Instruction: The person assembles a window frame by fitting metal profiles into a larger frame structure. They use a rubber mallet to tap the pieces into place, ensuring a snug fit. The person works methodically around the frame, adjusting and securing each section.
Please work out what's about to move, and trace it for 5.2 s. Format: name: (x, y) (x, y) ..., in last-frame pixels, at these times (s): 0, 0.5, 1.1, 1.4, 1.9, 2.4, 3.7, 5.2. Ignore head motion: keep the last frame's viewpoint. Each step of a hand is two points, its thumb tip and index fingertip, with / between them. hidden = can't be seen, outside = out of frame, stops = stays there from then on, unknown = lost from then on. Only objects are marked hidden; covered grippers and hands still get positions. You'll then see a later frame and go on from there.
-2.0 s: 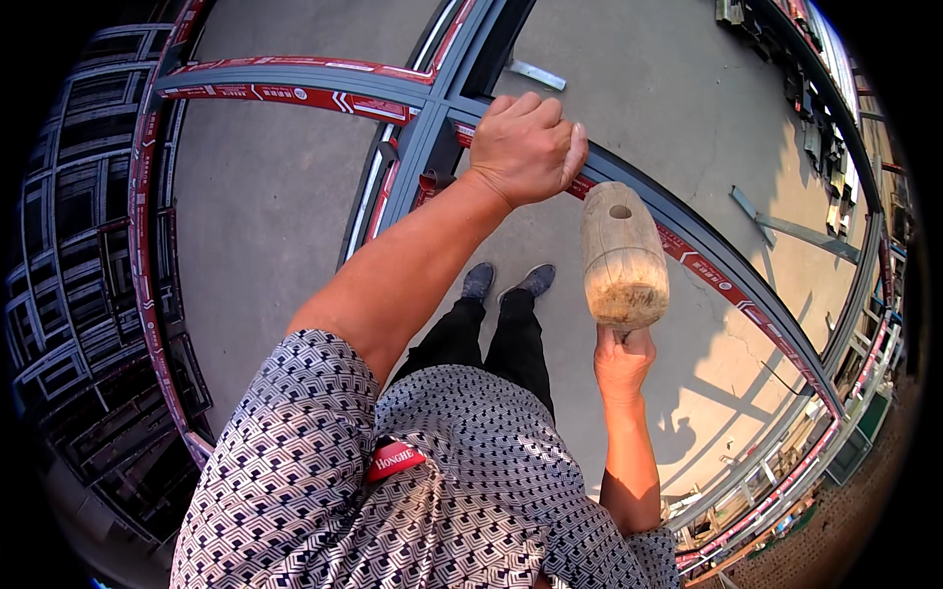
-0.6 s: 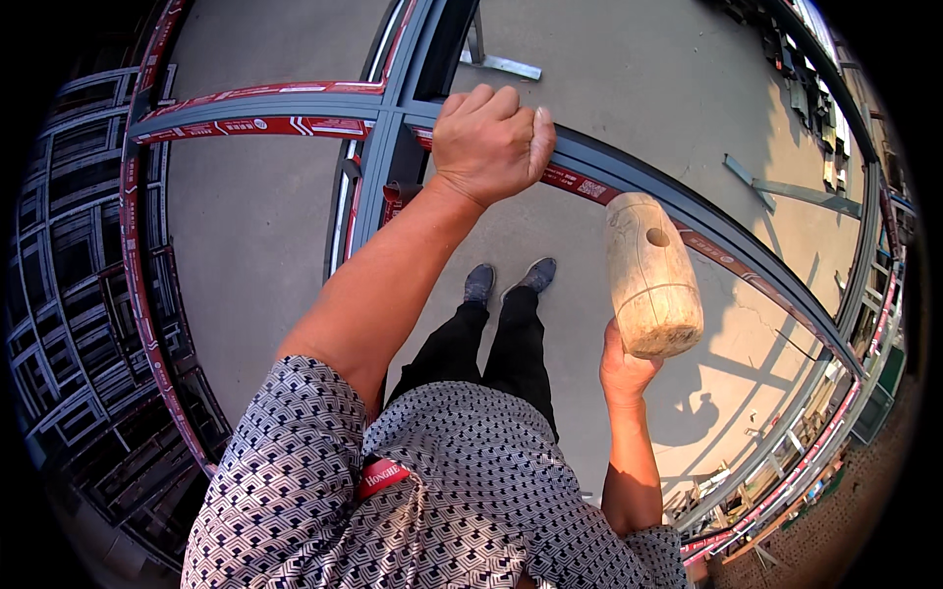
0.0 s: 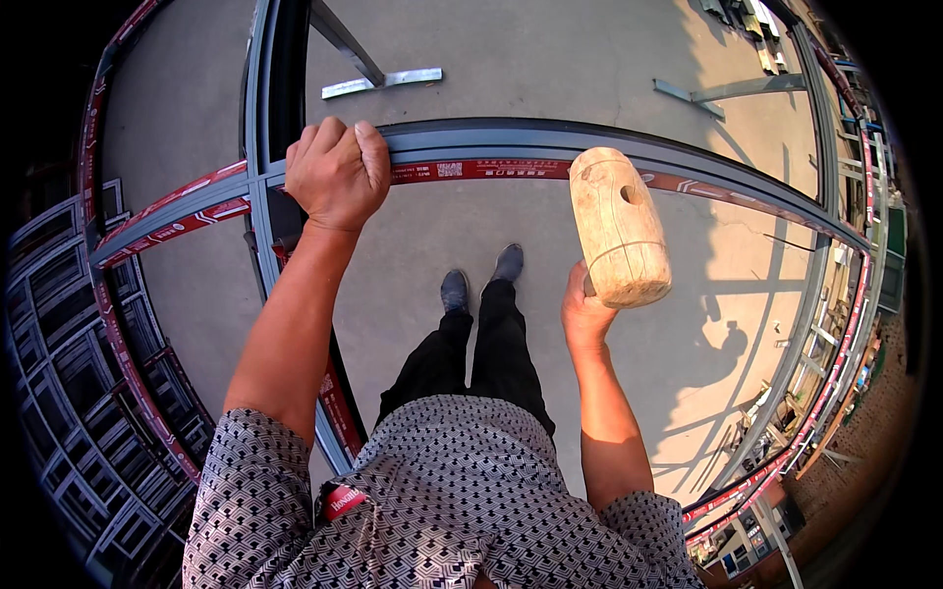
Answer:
wooden mallet: (616, 239) (574, 241) (659, 268) (669, 262) (659, 256) (724, 271) (749, 251) (784, 239)
left hand: (368, 122)/(367, 145) (505, 170)/(478, 119) (517, 187)/(479, 135) (514, 184)/(474, 134) (514, 179)/(474, 138) (504, 175)/(466, 134) (694, 191)/(676, 146) (755, 196)/(741, 159)
right hand: (582, 262)/(595, 249) (546, 265)/(569, 241) (618, 272)/(624, 264) (640, 278)/(642, 274) (632, 282)/(656, 268) (674, 259)/(670, 283) (721, 255)/(713, 261) (767, 238)/(765, 239)

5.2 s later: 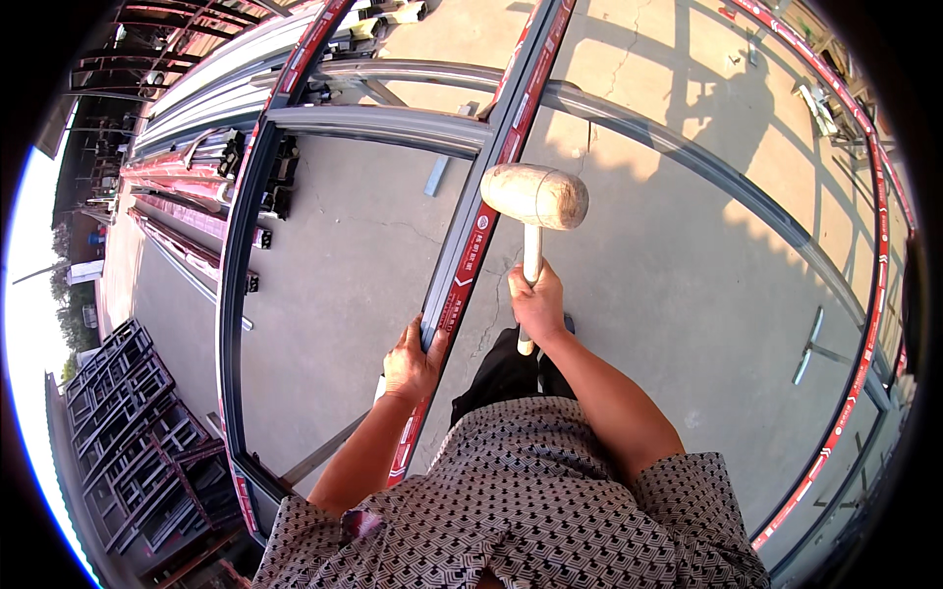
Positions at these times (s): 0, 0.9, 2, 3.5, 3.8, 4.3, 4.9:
wooden mallet: (533, 218) (558, 188) (591, 165) (610, 122) (616, 74) (600, 54) (552, 28)
left hand: (442, 331)/(418, 313) (446, 352)/(421, 328) (490, 231)/(455, 215) (494, 245)/(482, 219) (486, 251)/(468, 237) (492, 249)/(449, 221) (494, 241)/(458, 196)
right hand: (517, 271)/(520, 272) (534, 248)/(542, 248) (568, 217)/(570, 229) (587, 166)/(591, 183) (594, 112)/(596, 125) (600, 100)/(611, 108) (526, 74)/(536, 72)

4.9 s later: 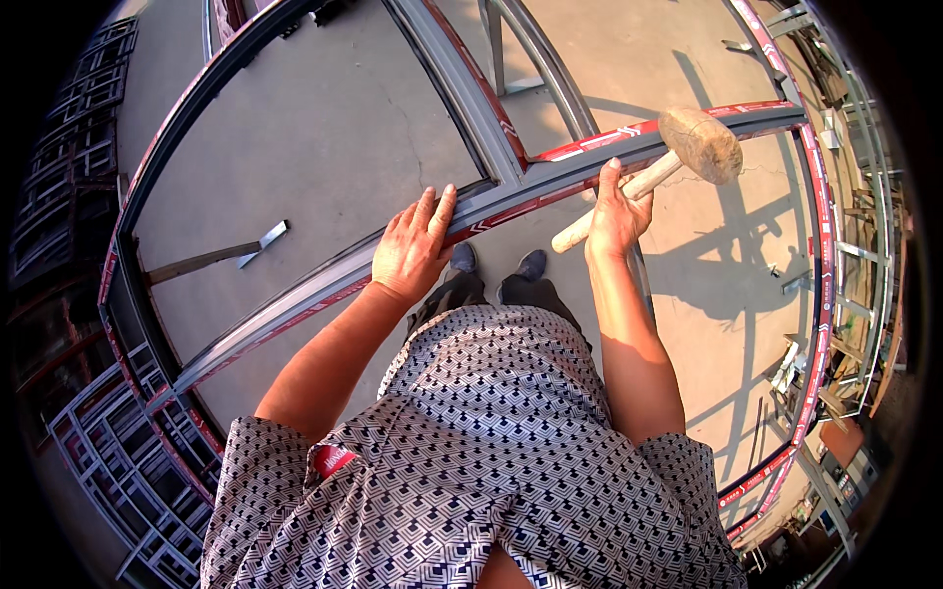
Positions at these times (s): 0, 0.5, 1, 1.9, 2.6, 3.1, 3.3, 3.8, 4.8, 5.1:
wooden mallet: (682, 155) (658, 132) (656, 133) (646, 128) (647, 119) (709, 115) (713, 115) (719, 121) (722, 125) (706, 114)
long gray metal profile strip with red tape: (471, 228) (471, 228) (471, 228) (471, 228) (498, 212) (500, 209) (500, 207) (498, 208) (499, 206) (509, 215)
left hand: (444, 244)/(451, 187) (452, 242)/(485, 205) (444, 245)/(474, 207) (425, 239)/(447, 192) (460, 210)/(474, 226) (473, 201)/(483, 210) (472, 204)/(484, 208) (471, 207)/(481, 207) (471, 207)/(486, 207) (471, 214)/(487, 222)
right hand: (615, 158)/(625, 161) (614, 154)/(617, 160) (610, 157)/(614, 157) (594, 158)/(598, 152) (613, 150)/(613, 160) (676, 129)/(678, 134) (676, 133)/(676, 131) (676, 140)/(679, 136) (675, 141)/(676, 136) (672, 133)/(671, 141)

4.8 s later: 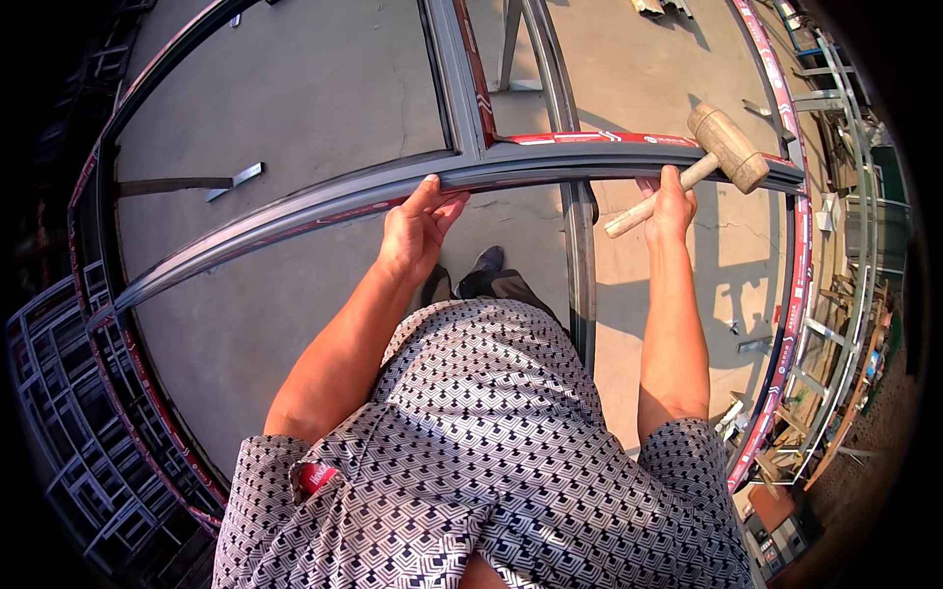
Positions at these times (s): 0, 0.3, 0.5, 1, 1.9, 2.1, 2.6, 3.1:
wooden mallet: (715, 159) (700, 145) (696, 141) (733, 212) (752, 247) (757, 250) (776, 257) (776, 274)
long gray metal profile strip with red tape: (460, 183) (469, 193) (460, 196) (472, 226) (467, 240) (467, 241) (464, 241) (445, 250)
left hand: (431, 177)/(447, 181) (429, 184)/(445, 197) (422, 184)/(437, 193) (433, 232)/(442, 210) (438, 254)/(449, 213) (440, 258)/(465, 241) (425, 309)/(438, 289) (404, 272)/(381, 242)
right hand: (660, 163)/(663, 160) (660, 155)/(657, 163) (656, 156)/(657, 164) (683, 205)/(682, 200) (703, 234)/(701, 207) (707, 234)/(702, 205) (726, 238)/(723, 205) (731, 244)/(730, 213)

